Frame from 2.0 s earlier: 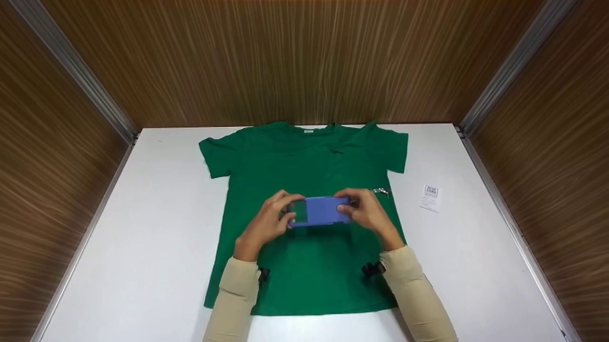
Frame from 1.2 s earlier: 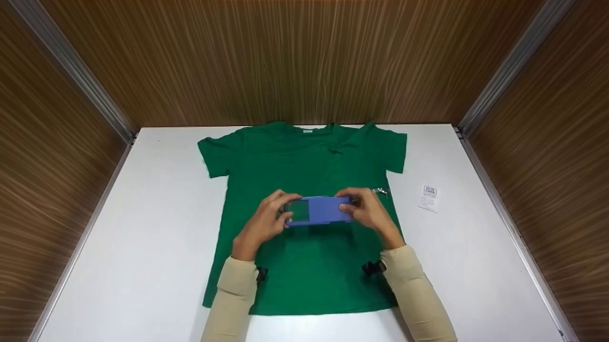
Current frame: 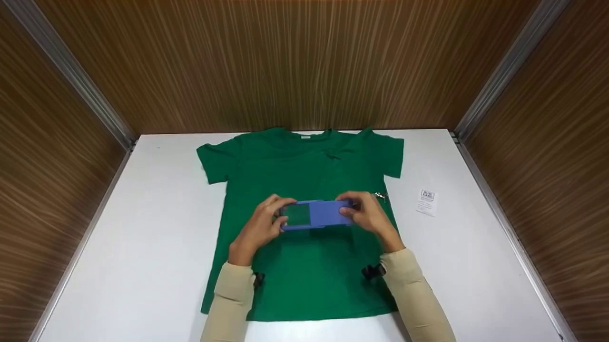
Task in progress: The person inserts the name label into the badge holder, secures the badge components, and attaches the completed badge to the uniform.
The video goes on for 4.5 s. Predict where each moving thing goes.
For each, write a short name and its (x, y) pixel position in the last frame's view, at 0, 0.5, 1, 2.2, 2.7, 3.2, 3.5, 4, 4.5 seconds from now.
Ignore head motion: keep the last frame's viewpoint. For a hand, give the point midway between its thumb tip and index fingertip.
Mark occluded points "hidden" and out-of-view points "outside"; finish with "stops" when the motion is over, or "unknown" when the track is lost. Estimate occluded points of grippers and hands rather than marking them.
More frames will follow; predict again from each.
blue badge holder frame with clear window: (301, 216) (299, 215) (293, 212) (290, 210) stops
left hand: (297, 206) (296, 206) (290, 205) (285, 203) stops

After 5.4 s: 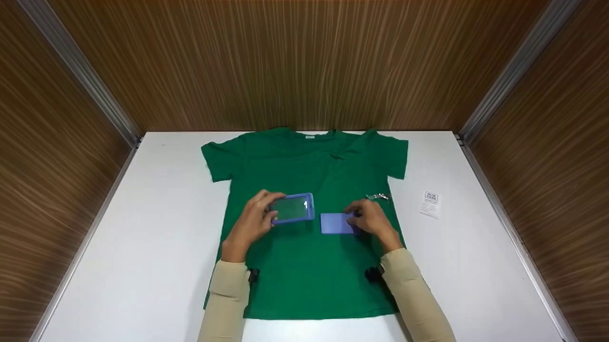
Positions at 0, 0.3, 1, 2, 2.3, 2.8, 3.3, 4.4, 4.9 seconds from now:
white printed name label: (431, 203) (431, 203) (431, 203) (431, 203) (431, 203) (428, 204) (428, 204) (397, 200) (376, 203)
right hand: (352, 214) (353, 212) (385, 198) (436, 189) (437, 191) (434, 193) (435, 193) (412, 188) (392, 192)

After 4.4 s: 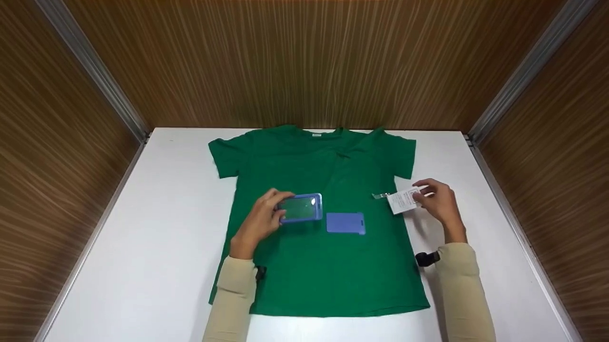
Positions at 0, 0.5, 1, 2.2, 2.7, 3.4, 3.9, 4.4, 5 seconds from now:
blue badge holder frame with clear window: (300, 208) (301, 209) (305, 210) (310, 211) (313, 212) (315, 212) (318, 213) stops
white printed name label: (404, 200) (383, 203) (368, 204) (344, 209) (340, 211) (336, 211) (332, 213) (329, 214) (325, 216)
left hand: (295, 201) (297, 201) (300, 202) (306, 203) (308, 204) (311, 204) (314, 206) (316, 207) (320, 209)
right hand: (420, 188) (399, 191) (386, 195) (363, 199) (358, 202) (354, 203) (350, 205) (346, 206) (342, 209)

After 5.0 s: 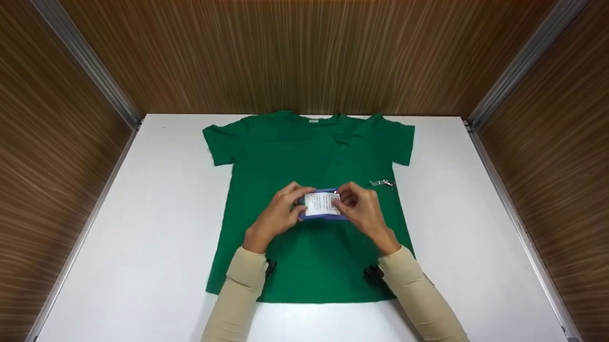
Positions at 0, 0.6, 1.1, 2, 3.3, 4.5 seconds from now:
blue badge holder frame with clear window: (319, 203) (320, 204) (315, 204) (307, 198) stops
white printed name label: (323, 203) (319, 205) (315, 204) (306, 198) stops
left hand: (317, 196) (316, 196) (313, 195) (303, 190) stops
right hand: (340, 196) (337, 197) (337, 196) (344, 202) (353, 209) (358, 202)

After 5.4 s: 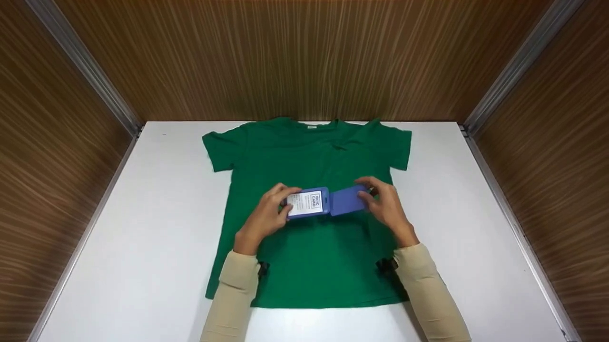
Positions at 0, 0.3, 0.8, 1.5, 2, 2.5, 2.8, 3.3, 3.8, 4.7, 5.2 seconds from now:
blue badge holder back plate: (349, 199) (350, 198) (349, 196) (345, 196) (344, 196) (346, 196) (346, 197) (344, 196) (343, 198) (338, 201) (334, 203)

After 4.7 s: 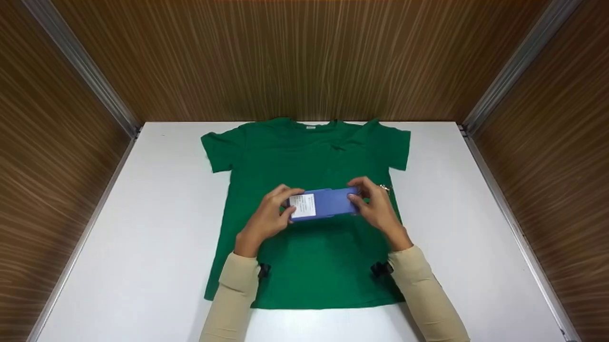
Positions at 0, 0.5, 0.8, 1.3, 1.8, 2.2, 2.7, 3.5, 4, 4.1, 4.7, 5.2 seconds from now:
blue badge holder back plate: (337, 201) (333, 203) (333, 204) (333, 204) (333, 203) (331, 204) (329, 206) stops
right hand: (354, 187) (350, 190) (349, 190) (351, 190) (350, 190) (349, 191) (347, 193) (344, 194) stops

